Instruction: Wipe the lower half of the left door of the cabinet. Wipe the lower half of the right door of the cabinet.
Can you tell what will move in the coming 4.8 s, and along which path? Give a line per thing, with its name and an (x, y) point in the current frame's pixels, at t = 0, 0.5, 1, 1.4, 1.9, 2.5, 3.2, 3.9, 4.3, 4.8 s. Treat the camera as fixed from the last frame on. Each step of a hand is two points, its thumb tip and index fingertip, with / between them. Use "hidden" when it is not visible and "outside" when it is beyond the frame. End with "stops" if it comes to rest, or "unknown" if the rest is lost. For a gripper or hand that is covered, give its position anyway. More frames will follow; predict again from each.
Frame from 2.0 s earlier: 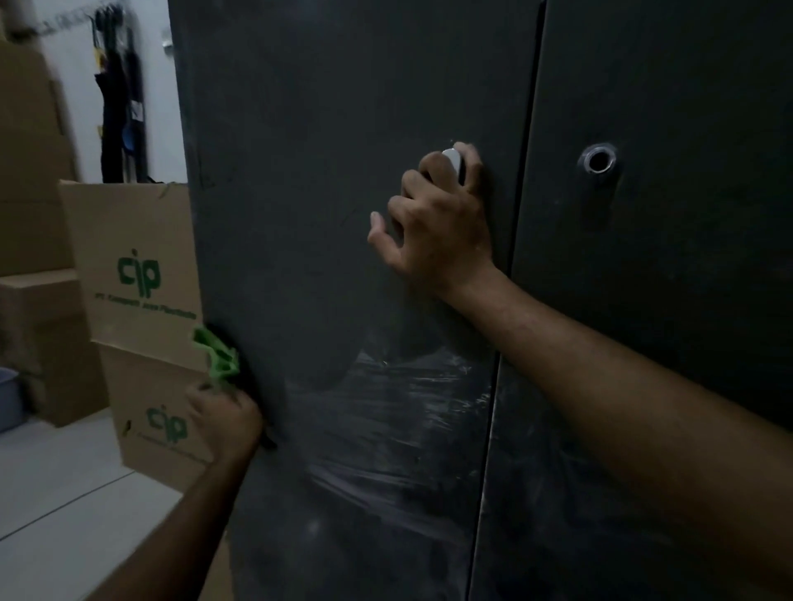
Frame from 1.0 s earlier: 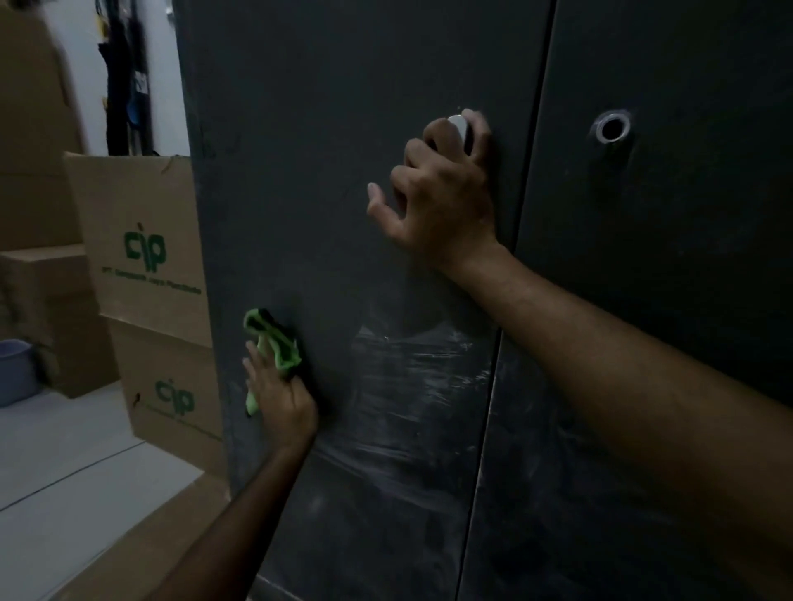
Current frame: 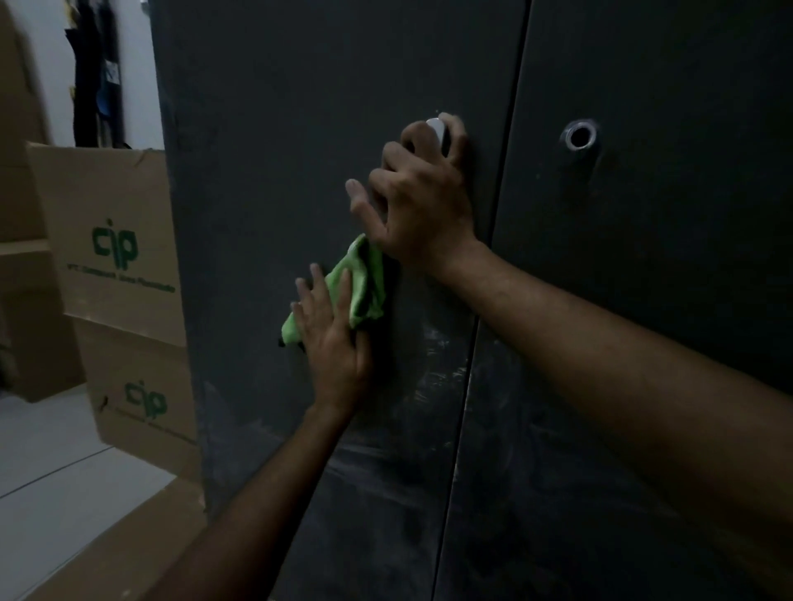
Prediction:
green cleaning cloth with black trim: (347, 291) (332, 314) (227, 339) (205, 344) (228, 392) (269, 488) (352, 492) (346, 495) (417, 409) (454, 148)
left hand: (360, 314)/(340, 271) (352, 339)/(321, 291) (255, 359)/(207, 362) (232, 369)/(206, 375) (236, 402)/(233, 416) (262, 421)/(272, 434) (297, 496)/(331, 458) (295, 493)/(281, 482) (379, 390)/(383, 375) (343, 133)/(405, 177)
right hand: (361, 176)/(392, 196) (364, 176)/(393, 195) (366, 174)/(392, 193) (362, 177)/(394, 194) (359, 179)/(395, 194) (360, 191)/(389, 192) (358, 441)/(355, 443) (380, 498)/(388, 483) (437, 415)/(464, 394) (465, 149)/(468, 111)

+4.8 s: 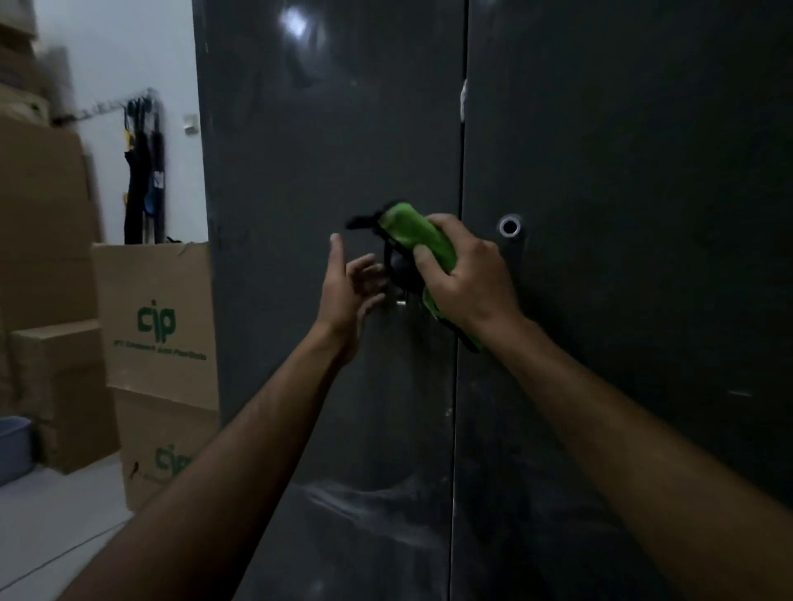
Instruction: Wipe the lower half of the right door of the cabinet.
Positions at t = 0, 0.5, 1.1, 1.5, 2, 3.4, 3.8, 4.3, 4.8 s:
green cleaning cloth with black trim: (415, 245) (379, 238) (424, 233) (425, 272) (415, 357) (379, 259) (373, 318) (378, 321) (408, 383)
left hand: (340, 239)/(388, 261) (316, 233)/(401, 268) (323, 236)/(403, 273) (393, 278)/(400, 280) (394, 291)/(385, 302) (393, 217)/(399, 217) (385, 287)/(400, 280) (385, 288)/(403, 278) (389, 341)/(382, 343)
right hand: (421, 247)/(423, 221) (392, 252)/(386, 220) (442, 251)/(441, 245) (425, 296)/(421, 291) (422, 343)/(413, 335) (445, 216)/(431, 210) (442, 225)/(427, 224) (445, 227)/(429, 226) (401, 326)/(409, 316)

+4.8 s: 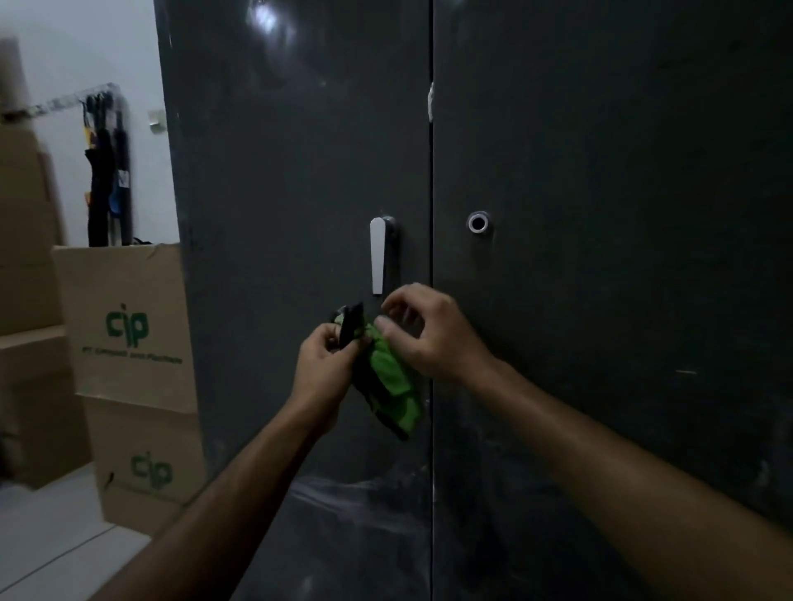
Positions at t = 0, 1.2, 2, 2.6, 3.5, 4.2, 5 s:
green cleaning cloth with black trim: (385, 375) (429, 420) (485, 427) (613, 372) (648, 331) (766, 450) (782, 483)
left hand: (366, 336)/(360, 338) (386, 365)/(375, 326) (429, 364)/(428, 326) (457, 389)/(457, 343) (468, 396)/(469, 347) stops
right hand: (377, 321)/(385, 311) (446, 447)/(431, 411) (493, 452)/(499, 407) (606, 403)/(634, 375) (635, 357)/(663, 341) (753, 478)/(782, 459) (787, 537)/outside

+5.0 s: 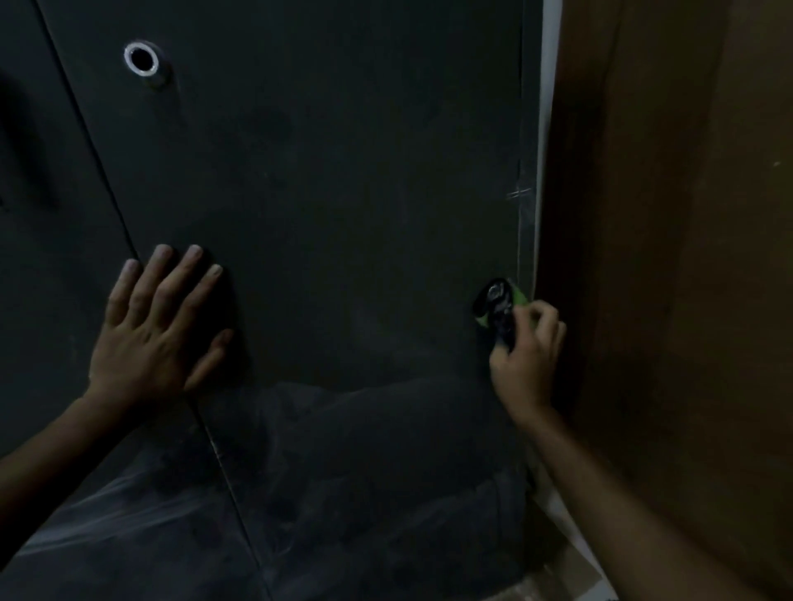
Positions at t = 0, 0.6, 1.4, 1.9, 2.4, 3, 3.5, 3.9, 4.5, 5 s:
green cleaning cloth with black trim: (501, 310) (508, 196) (499, 281) (502, 327) (499, 333) (430, 427) (419, 434) (371, 443) (275, 382) (262, 451)
left hand: (224, 325)/(203, 261) (225, 324)/(205, 261) (225, 323)/(206, 260) (226, 324)/(204, 261) (225, 323)/(203, 260) (225, 324)/(203, 262) (224, 324)/(204, 260) (225, 322)/(203, 259) (201, 307)/(201, 259) (213, 330)/(209, 285)
right hand: (507, 348)/(509, 312) (517, 233)/(510, 187) (511, 311)/(509, 269) (507, 359)/(502, 316) (501, 367)/(498, 327) (466, 469)/(438, 427) (440, 468)/(410, 438) (381, 474)/(351, 453) (271, 409)/(244, 378) (254, 474)/(234, 460)

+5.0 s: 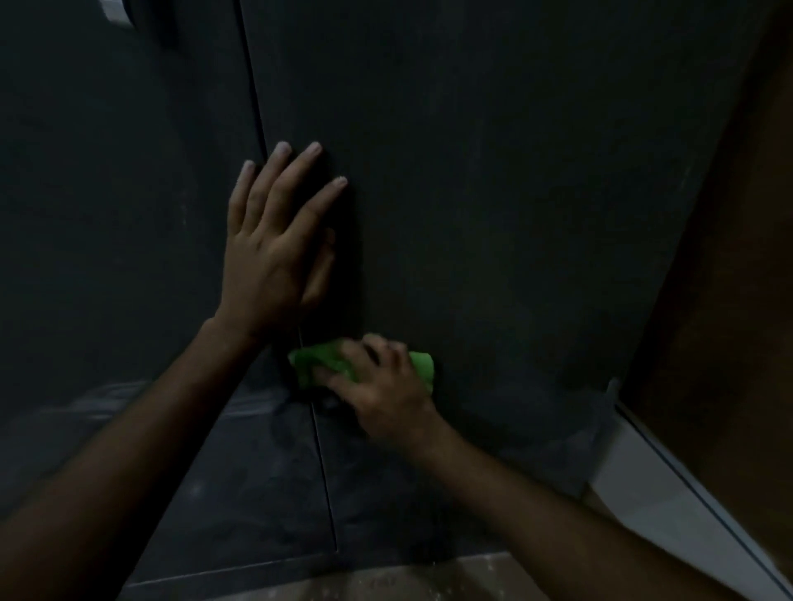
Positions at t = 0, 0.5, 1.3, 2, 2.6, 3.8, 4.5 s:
green cleaning cloth with black trim: (347, 366) (379, 416) (462, 376) (596, 344) (546, 448) (519, 485) (432, 418)
left hand: (323, 224)/(327, 169) (321, 322)/(316, 275) (343, 349)/(325, 292) (351, 361)/(328, 315) stops
right hand: (339, 386)/(320, 369) (375, 425)/(355, 414) (470, 392)/(449, 368) (602, 377)/(599, 336) (567, 468)/(551, 441) (548, 514)/(522, 492) (435, 427)/(420, 408)

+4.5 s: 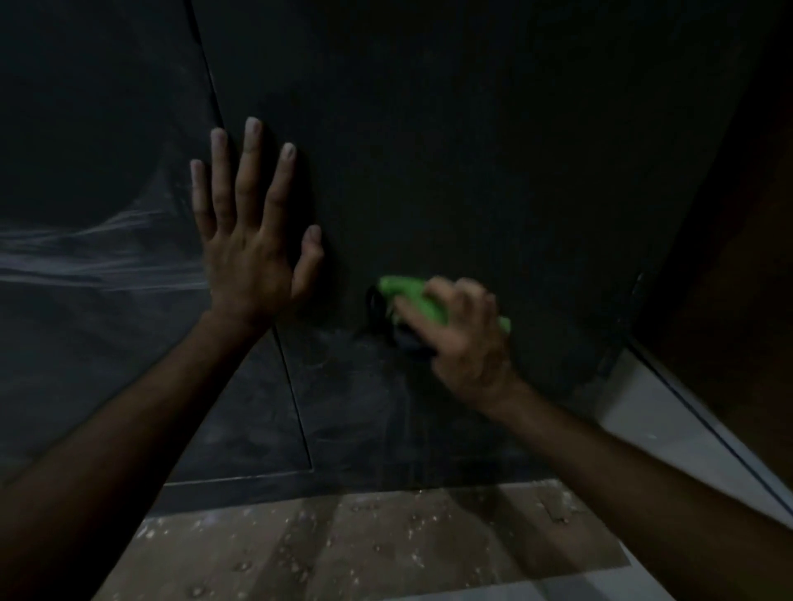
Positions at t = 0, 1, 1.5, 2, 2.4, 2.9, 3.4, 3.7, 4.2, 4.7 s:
green cleaning cloth with black trim: (415, 310) (330, 413) (353, 381) (574, 320) (554, 369) (512, 387) (546, 450) (509, 460) (518, 477) (520, 467)
left hand: (315, 217)/(278, 144) (295, 218)/(280, 154) (297, 218)/(280, 154) (370, 306)/(372, 250) (371, 307)/(372, 250) (371, 308)/(370, 250) (372, 307)/(372, 249) (375, 308)/(373, 249) stops
right hand: (418, 322)/(400, 297) (344, 428)/(327, 418) (373, 385)/(356, 371) (575, 356)/(597, 311) (548, 373)/(555, 377) (496, 416)/(518, 399) (533, 451)/(552, 448) (493, 466)/(514, 463) (513, 475)/(527, 478) (514, 472)/(544, 470)

